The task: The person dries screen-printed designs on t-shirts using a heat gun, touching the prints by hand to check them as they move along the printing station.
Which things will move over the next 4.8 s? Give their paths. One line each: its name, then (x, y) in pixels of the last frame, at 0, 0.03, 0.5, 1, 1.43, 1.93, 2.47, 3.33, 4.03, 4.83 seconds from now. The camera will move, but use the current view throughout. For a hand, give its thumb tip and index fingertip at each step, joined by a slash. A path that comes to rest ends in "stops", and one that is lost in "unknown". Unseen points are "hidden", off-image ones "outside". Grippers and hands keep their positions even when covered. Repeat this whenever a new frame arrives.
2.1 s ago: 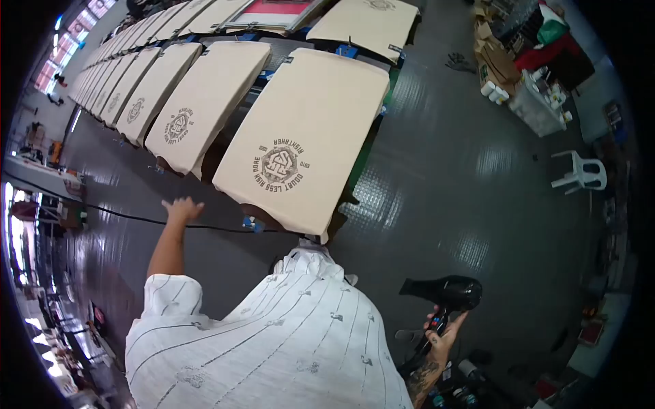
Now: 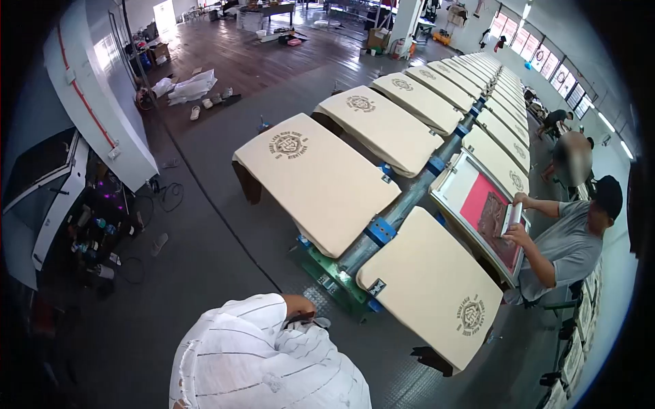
black hair dryer with power cord: hidden hidden hidden (465, 392) (482, 370) (498, 345) (499, 375) (601, 333) (596, 336) (593, 331)

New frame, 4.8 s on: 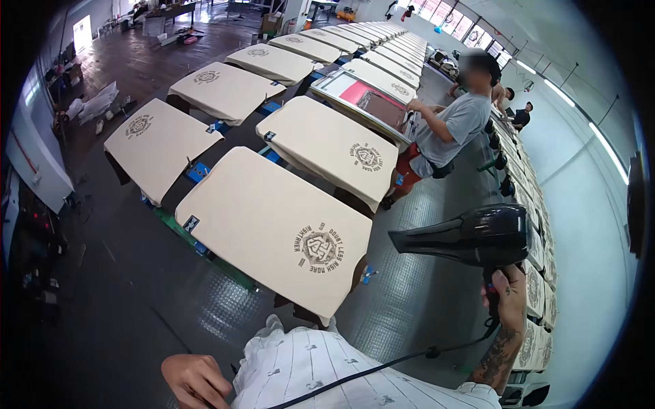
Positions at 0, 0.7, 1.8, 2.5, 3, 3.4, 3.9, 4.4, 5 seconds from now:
black hair dryer with power cord: (485, 238) (476, 243) (421, 211) (412, 237) (381, 190) (326, 216) (341, 220) (376, 197) (323, 201)
left hand: outside (212, 408)/(229, 408) (325, 277)/(322, 262) (427, 193)/(426, 179) (327, 293)/(311, 285) (319, 286)/(299, 279) (325, 286)/(305, 279) (345, 289)/(326, 288) (312, 283)/(292, 277)
right hand: (503, 266)/(492, 261) (494, 268)/(484, 261) (439, 251)/(430, 228) (434, 253)/(427, 245) (396, 211)/(390, 208) (351, 233)/(349, 231) (365, 236)/(365, 235) (394, 217)/(385, 212) (346, 221)/(343, 219)

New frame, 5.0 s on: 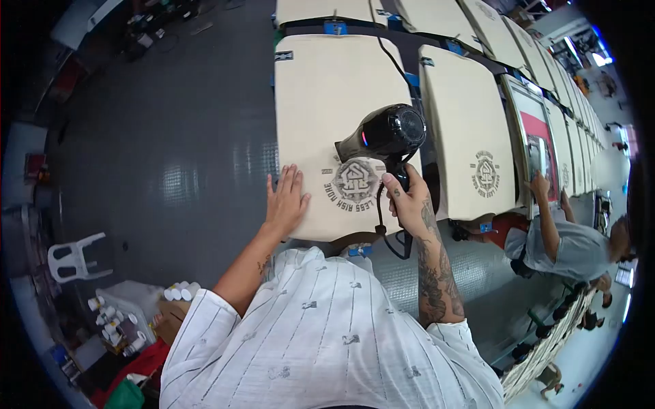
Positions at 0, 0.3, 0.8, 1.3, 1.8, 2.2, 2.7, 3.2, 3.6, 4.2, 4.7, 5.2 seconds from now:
black hair dryer with power cord: (390, 135) (451, 170) (430, 219) (414, 146) (380, 151) (446, 186) (375, 174) (419, 155) (417, 177) (383, 189) (413, 143) (372, 162)
left hand: (310, 194)/(302, 171) (314, 196)/(305, 173) (327, 216)/(314, 196) (309, 199)/(298, 178) (313, 196)/(305, 175) unknown
right hand: (386, 175)/(390, 174) (442, 203)/(443, 200) (427, 264)/(434, 237) (408, 194)/(421, 169) (380, 201)/(399, 167) (436, 227)/(449, 196) (377, 225)/(390, 187) (408, 199)/(426, 171) (410, 220)/(424, 189) (385, 238)/(397, 200) (405, 184)/(420, 157) (375, 211)/(388, 176)

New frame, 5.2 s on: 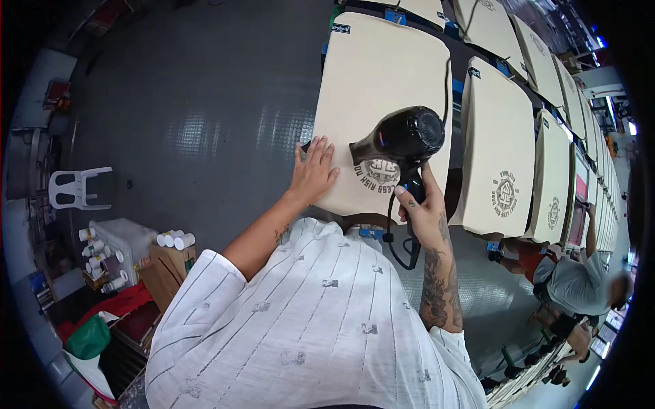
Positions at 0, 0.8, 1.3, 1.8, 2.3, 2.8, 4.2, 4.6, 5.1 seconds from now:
black hair dryer with power cord: (407, 138) (430, 181) (421, 113) (462, 168) (524, 228) (550, 222) (557, 218) (559, 189) (554, 191)
left hand: (337, 170)/(331, 146) (338, 192)/(327, 170) (335, 162)/(325, 140) (386, 154)/(378, 129) (411, 157)/(396, 129) (418, 156)/(401, 129) (450, 222)/(441, 209) (487, 216)/(484, 198) (486, 208)/(482, 190)
right hand: (399, 189)/(419, 159) (424, 232)/(438, 197) (413, 161)/(430, 131) (449, 210)/(464, 185) (511, 256)/(520, 239) (540, 246)/(545, 232) (552, 244)/(555, 226) (553, 213)/(555, 197) (550, 220)/(552, 201)

